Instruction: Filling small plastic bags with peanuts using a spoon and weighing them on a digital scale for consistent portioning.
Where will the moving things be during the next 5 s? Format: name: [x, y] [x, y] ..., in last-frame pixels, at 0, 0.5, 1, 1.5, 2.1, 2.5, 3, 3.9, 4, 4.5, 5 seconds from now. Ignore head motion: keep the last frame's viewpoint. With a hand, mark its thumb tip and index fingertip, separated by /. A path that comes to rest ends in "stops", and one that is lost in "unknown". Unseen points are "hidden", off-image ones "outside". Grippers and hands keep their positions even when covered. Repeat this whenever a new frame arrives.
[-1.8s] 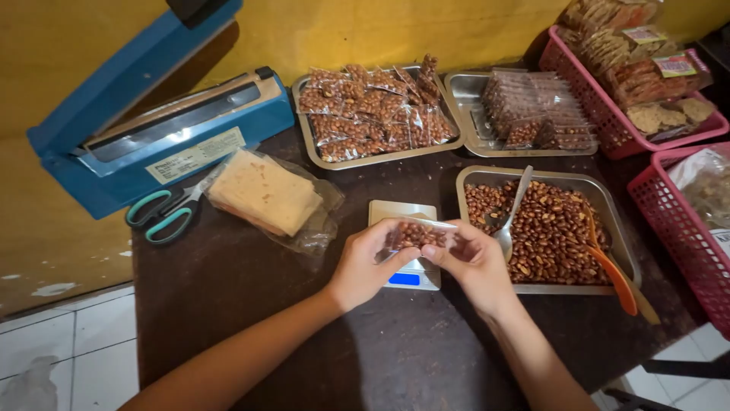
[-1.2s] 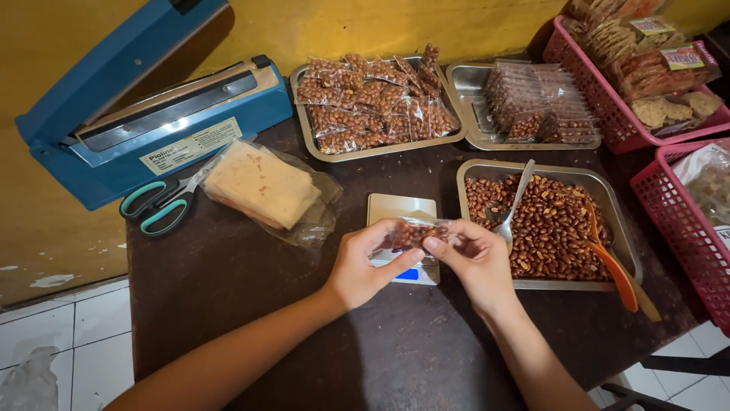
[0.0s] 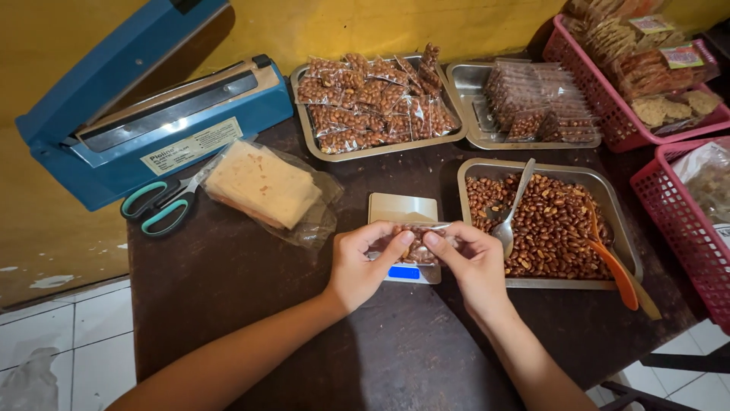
small filled peanut packet: [417, 243] [415, 236] [427, 231] [508, 150] [524, 128] [523, 129] [531, 129] stops
small clear plastic bag: hidden hidden hidden hidden hidden hidden hidden hidden hidden [380, 244] [416, 206]
left hand: [407, 232]/[408, 236] [412, 234]/[408, 221] [420, 242]/[414, 219] [510, 157]/[506, 141] [515, 134]/[503, 114] [515, 130]/[510, 125] [483, 202]/[486, 197] [308, 213]/[312, 191] [303, 211]/[307, 191] [386, 244]/[382, 240] [416, 213]/[410, 206]
right hand: [427, 233]/[428, 237] [426, 235]/[431, 231] [428, 246]/[442, 198] [575, 161]/[595, 143] [577, 166]/[581, 160] [575, 168]/[572, 163] [530, 189]/[532, 176] [386, 246]/[383, 233] [392, 240]/[389, 230] [392, 241]/[390, 217] [442, 206]/[438, 201]

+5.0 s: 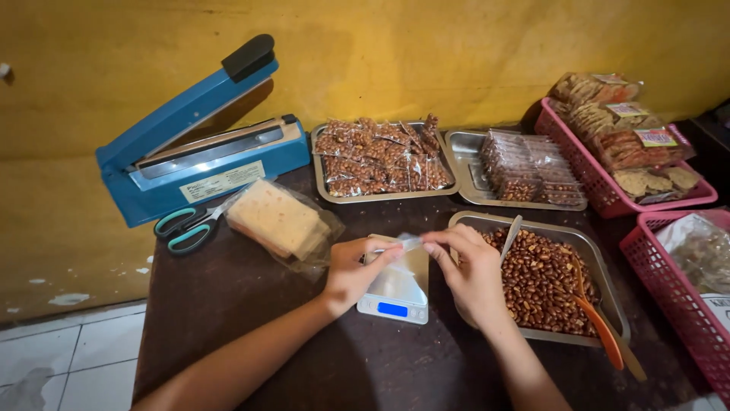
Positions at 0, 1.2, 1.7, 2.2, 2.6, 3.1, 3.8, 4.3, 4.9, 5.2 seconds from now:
small clear plastic bag: [401, 244] [406, 264] [411, 239] [416, 240] [411, 237] [411, 248] [419, 270] [421, 265] stops
metal spoon: [509, 242] [509, 242] [509, 242] [509, 242] [509, 242] [509, 242] [518, 264] [531, 247] stops
left hand: [402, 251]/[399, 245] [398, 265]/[408, 238] [392, 245]/[385, 213] [384, 239]/[394, 231] [385, 240]/[392, 236] [410, 262]/[413, 254] [416, 270]/[422, 265] stops
right hand: [423, 245]/[420, 240] [422, 266]/[417, 264] [431, 242]/[426, 247] [440, 241]/[425, 244] [436, 241]/[426, 245] [427, 257]/[416, 263] [512, 230]/[524, 234] [547, 219]/[564, 201] [557, 218]/[567, 205] [563, 217]/[572, 206]

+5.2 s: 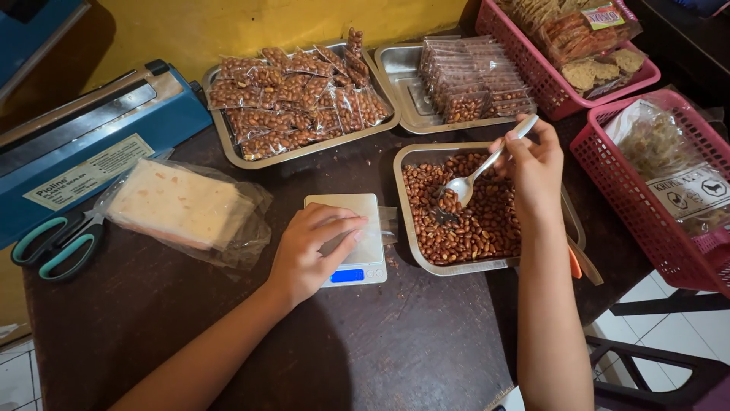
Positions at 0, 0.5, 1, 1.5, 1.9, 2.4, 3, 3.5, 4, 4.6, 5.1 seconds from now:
small clear plastic bag: [365, 225] [363, 225] [357, 221] [339, 218] [348, 211] [350, 217] [351, 220] [346, 225] stops
metal spoon: [481, 169] [480, 165] [452, 170] [458, 169] [467, 161] [477, 168] [421, 191] [483, 167] [469, 177] [457, 182] [426, 193]
left hand: [359, 232]/[366, 225] [358, 232]/[365, 224] [354, 227]/[360, 219] [343, 215]/[347, 207] [346, 214]/[351, 207] [351, 221]/[355, 216] [355, 225]/[360, 221] [339, 213]/[342, 205] [345, 217]/[340, 208] [361, 230]/[366, 224] [361, 232]/[364, 221]
right hand: [511, 134]/[519, 119] [512, 133]/[518, 120] [481, 139]/[489, 120] [511, 131]/[512, 115] [521, 127]/[518, 117] [521, 140]/[529, 125] [464, 151]/[472, 127] [532, 126]/[537, 119] [508, 135]/[509, 124] [496, 137]/[496, 125] [469, 153]/[478, 132]

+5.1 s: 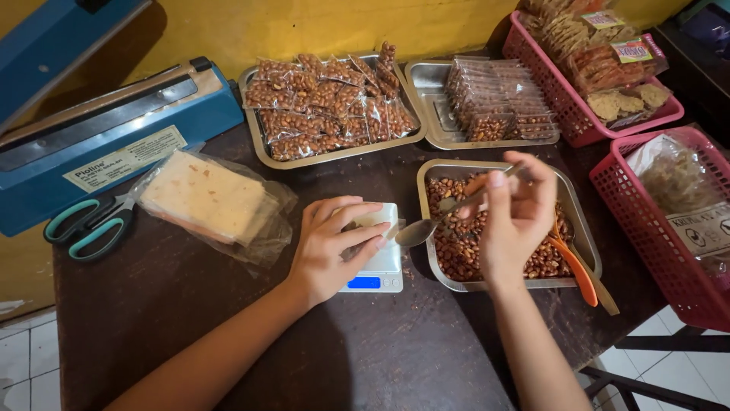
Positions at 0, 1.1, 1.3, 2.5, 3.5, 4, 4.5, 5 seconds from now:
metal spoon: [456, 207] [487, 196] [497, 193] [452, 208] [511, 192] [489, 198] [492, 196] [497, 199]
left hand: [383, 239]/[388, 229] [350, 207]/[365, 209] [350, 207]/[366, 210] [351, 205]/[366, 211] [343, 202]/[362, 209] [341, 200]/[362, 209] [342, 202]/[361, 209] [364, 216]/[364, 210]
right hand: [499, 172]/[511, 152] [528, 158]/[534, 148] [541, 159]/[548, 149] [498, 171]/[503, 162] [567, 153]/[570, 149] [529, 156]/[532, 150] [531, 156]/[534, 150] [543, 161]/[545, 152]

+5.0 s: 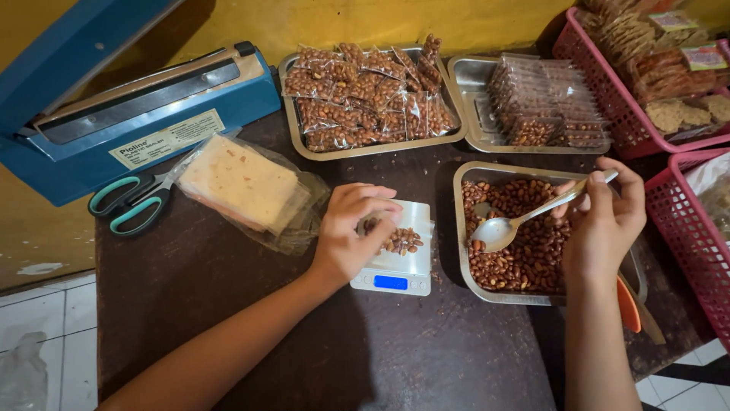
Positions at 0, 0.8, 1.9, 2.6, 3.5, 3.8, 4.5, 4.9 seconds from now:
metal spoon: [538, 210] [530, 215] [506, 231] [552, 220] [541, 218] [531, 220] [544, 216] [545, 217]
left hand: [398, 217]/[398, 211] [407, 228]/[415, 217] [416, 239]/[421, 225] [386, 206]/[399, 200] [386, 206]/[399, 207] stops
right hand: [596, 174]/[599, 164] [575, 170]/[577, 162] [569, 199]/[584, 194] [612, 169]/[608, 166] [593, 170]/[585, 167] [574, 170]/[570, 166] [595, 170]/[592, 166] [600, 169]/[594, 165]

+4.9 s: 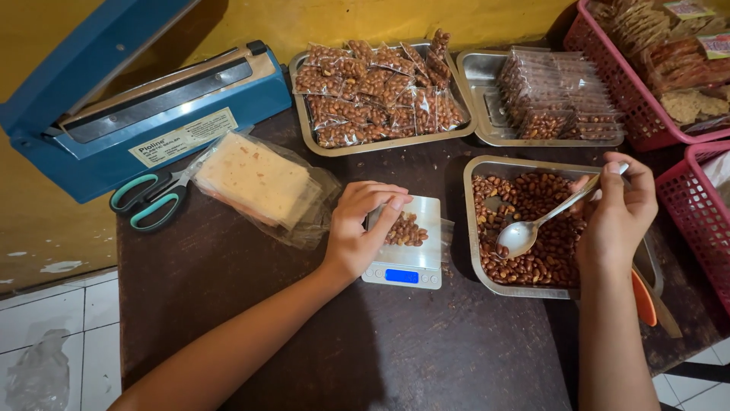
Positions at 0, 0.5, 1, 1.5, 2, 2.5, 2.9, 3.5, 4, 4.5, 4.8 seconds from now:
small clear plastic bag: [407, 231] [407, 231] [406, 230] [407, 231] [407, 231] [406, 231] [407, 230] [410, 233] [411, 230] [425, 247] [418, 232]
metal spoon: [557, 211] [535, 216] [543, 216] [550, 213] [561, 206] [544, 213] stops
left hand: [398, 200]/[410, 202] [398, 201]/[408, 202] [398, 201]/[408, 202] [398, 202]/[409, 202] [399, 202]/[409, 205] [398, 202]/[408, 205] [399, 201]/[410, 204] [405, 210]/[412, 205] [404, 212]/[411, 203] [418, 231]/[429, 208] [413, 219]/[420, 210]
right hand: [613, 162]/[608, 158] [580, 163]/[575, 160] [591, 162]/[588, 160] [607, 160]/[603, 159] [629, 160]/[628, 158] [592, 175]/[609, 176] [587, 183]/[604, 175] [447, 244]/[459, 244] [444, 236]/[440, 223] [453, 238]/[443, 231] [437, 242]/[461, 193]

